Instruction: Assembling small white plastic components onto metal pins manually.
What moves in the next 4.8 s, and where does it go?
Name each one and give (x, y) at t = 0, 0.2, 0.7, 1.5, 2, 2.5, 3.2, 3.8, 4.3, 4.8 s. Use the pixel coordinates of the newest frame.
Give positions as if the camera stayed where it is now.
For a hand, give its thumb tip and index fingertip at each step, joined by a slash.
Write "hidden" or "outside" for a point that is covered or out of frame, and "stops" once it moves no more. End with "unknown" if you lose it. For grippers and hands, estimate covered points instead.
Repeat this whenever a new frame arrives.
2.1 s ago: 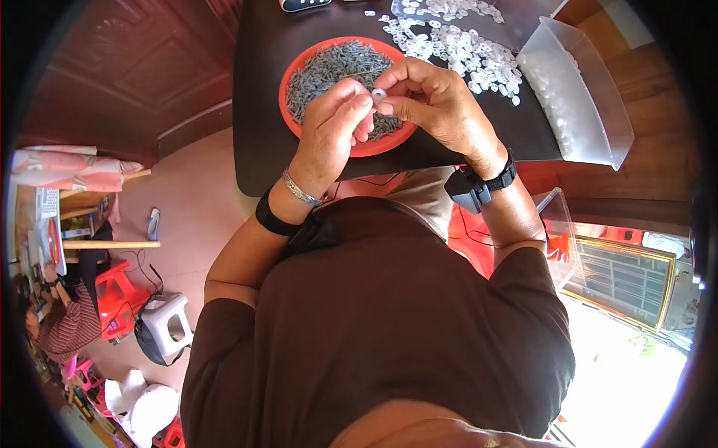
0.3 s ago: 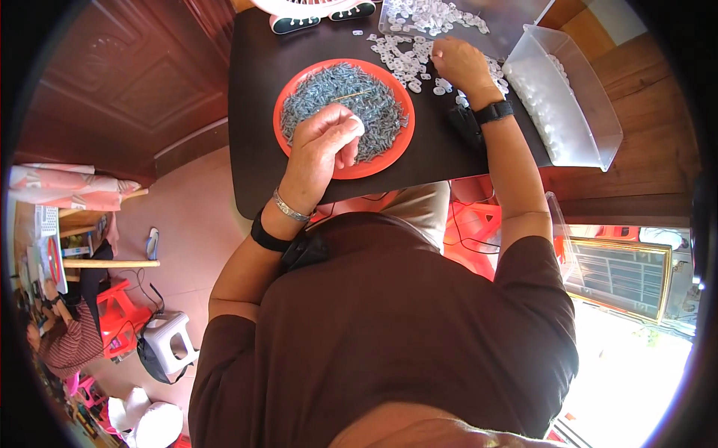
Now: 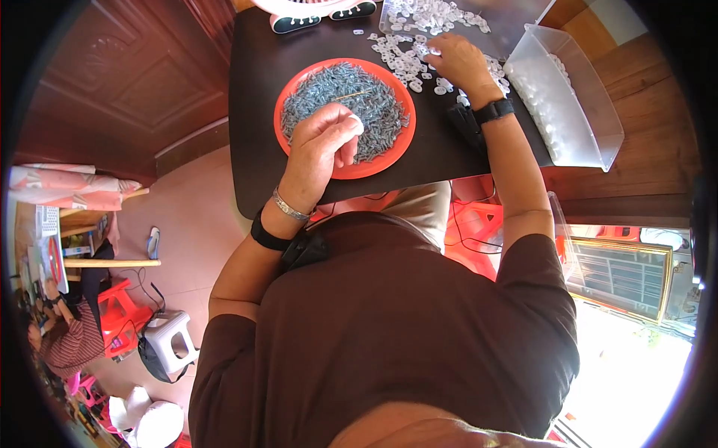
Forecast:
small stack of white plastic pieces: (357, 123) (358, 124) (361, 126) (366, 126) (365, 126) (365, 126) (367, 127) (369, 130) (374, 135) (375, 135)

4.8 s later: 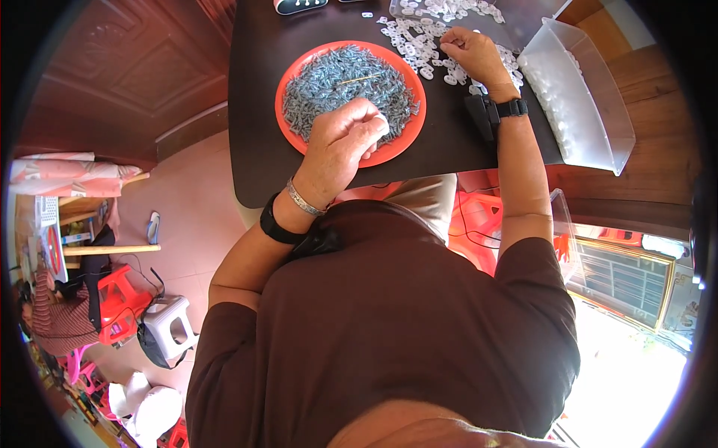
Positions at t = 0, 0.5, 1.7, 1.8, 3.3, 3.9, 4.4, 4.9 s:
small stack of white plastic pieces: (383, 122) (379, 116) (363, 111) (364, 112) (338, 104) stops
white oval plastic piece: hidden hidden (385, 80) (380, 87) (342, 96) (344, 97) (343, 98) hidden
left hand: (380, 122)/(380, 133) (377, 116)/(378, 128) (356, 107)/(362, 124) (356, 107)/(364, 125) (337, 105)/(349, 115) (340, 103)/(349, 114) (341, 103)/(351, 110) (334, 99)/(350, 111)

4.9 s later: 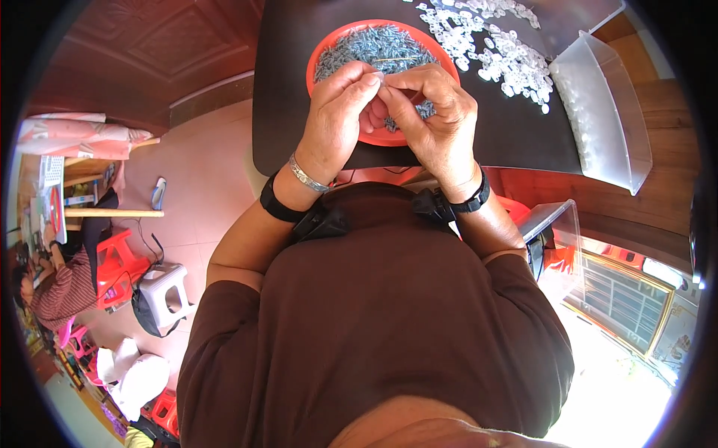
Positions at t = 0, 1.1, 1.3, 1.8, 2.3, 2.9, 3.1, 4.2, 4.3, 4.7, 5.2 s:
small stack of white plastic pieces: (377, 76) (374, 75) (374, 74) (369, 75) (367, 77) (374, 81) (366, 89) hidden hidden (341, 49) (318, 41)
left hand: (373, 74)/(386, 88) (373, 78)/(383, 86) (373, 76)/(384, 85) (370, 74)/(381, 85) (363, 76)/(377, 86) (375, 80)/(388, 95) (366, 88)/(382, 98) (352, 53)/(370, 65) (351, 55)/(367, 68) (337, 41)/(349, 57) (310, 33)/(324, 46)
right hand: (385, 94)/(392, 87) (387, 94)/(384, 75) (387, 94)/(384, 75) (383, 95)/(388, 82) (378, 100)/(386, 78) (389, 99)/(379, 71) (386, 105)/(372, 78) (365, 84)/(364, 58) (362, 86)/(361, 61) (464, 25)/(469, 13) (467, 37)/(465, 35)

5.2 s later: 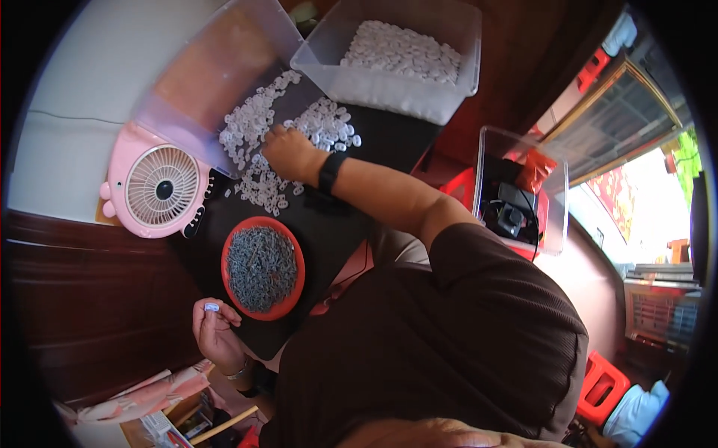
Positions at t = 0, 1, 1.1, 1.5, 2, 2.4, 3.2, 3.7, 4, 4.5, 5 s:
small stack of white plastic pieces: (212, 307) (210, 294) (198, 275) (236, 294) (246, 267) (231, 263) (233, 228) (223, 215) (231, 222) stops
white oval plastic piece: hidden hidden hidden hidden hidden hidden hidden hidden (238, 198) (241, 212) (239, 220)
left hand: (205, 309)/(216, 304) (204, 297)/(219, 289) (193, 279)/(209, 271) (233, 295)/(240, 291) (245, 268)/(250, 267) (230, 263)/(235, 262) (235, 231)/(237, 234) (228, 218)/(234, 220) (230, 224)/(240, 223) (236, 225)/(241, 225) (240, 224)/(242, 228)
right hand: (277, 159)/(276, 156) (274, 142)/(271, 141) (270, 143)/(269, 142) (269, 142)/(267, 140) (266, 141)/(267, 138) (267, 138)/(268, 136) (273, 137)/(266, 131) (235, 179)/(227, 177) (241, 199)/(231, 197) (244, 211)/(235, 209) (244, 220)/(236, 220)

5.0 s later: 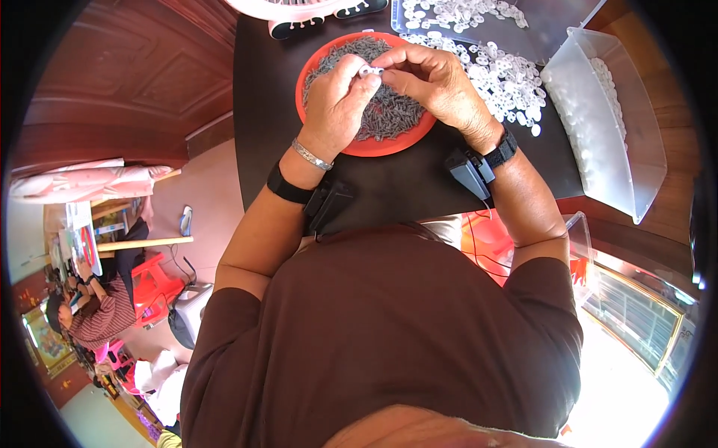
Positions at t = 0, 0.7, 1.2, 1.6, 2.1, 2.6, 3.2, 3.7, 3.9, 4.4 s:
small stack of white plastic pieces: (368, 71) (365, 68) (358, 66) (352, 64) (354, 67) (362, 72) (377, 81) (387, 86) (378, 79) (381, 82)
small gray metal pin: hidden hidden hidden hidden hidden (383, 67) (386, 53) (374, 64) stops
left hand: (376, 76)/(367, 80) (364, 66)/(369, 66) (356, 66)/(364, 77) (353, 70)/(356, 76) (356, 72)/(358, 79) (363, 75)/(365, 83) (380, 86)/(379, 93) (388, 93)/(390, 94) (379, 86)/(384, 87) (381, 85)/(387, 89)
right hand: (388, 77)/(376, 68) (388, 70)/(381, 66) (387, 73)/(384, 67) (394, 119)/(389, 109) (380, 118)/(378, 111) (386, 66)/(385, 67) (391, 55)/(387, 63) (381, 71)/(381, 75) stops

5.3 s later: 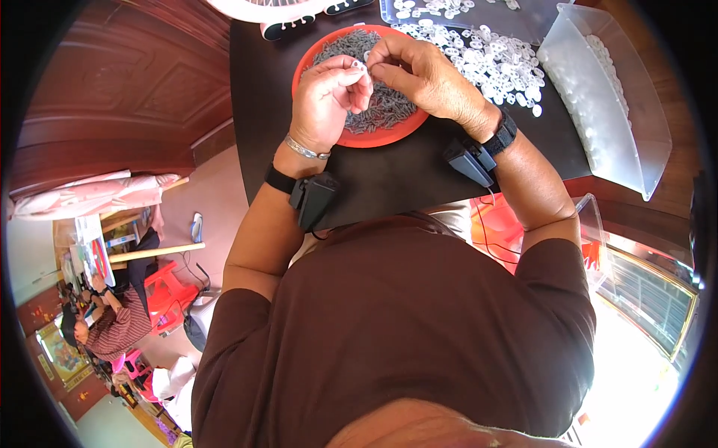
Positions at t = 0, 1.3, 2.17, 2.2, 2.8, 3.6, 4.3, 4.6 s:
small stack of white plastic pieces: (358, 65) (365, 69) (370, 74) (371, 74) (351, 59) stops
left hand: (352, 68)/(362, 79) (366, 72)/(369, 82) (372, 81)/(368, 88) (372, 81)/(369, 88) (349, 60)/(356, 71) (346, 59)/(355, 70) stops
right hand: (376, 71)/(371, 69) (380, 59)/(377, 61) (378, 69)/(379, 65) (377, 70)/(379, 66) (390, 87)/(393, 78) (389, 66)/(389, 60) (389, 60)/(381, 53) (379, 61)/(370, 59)

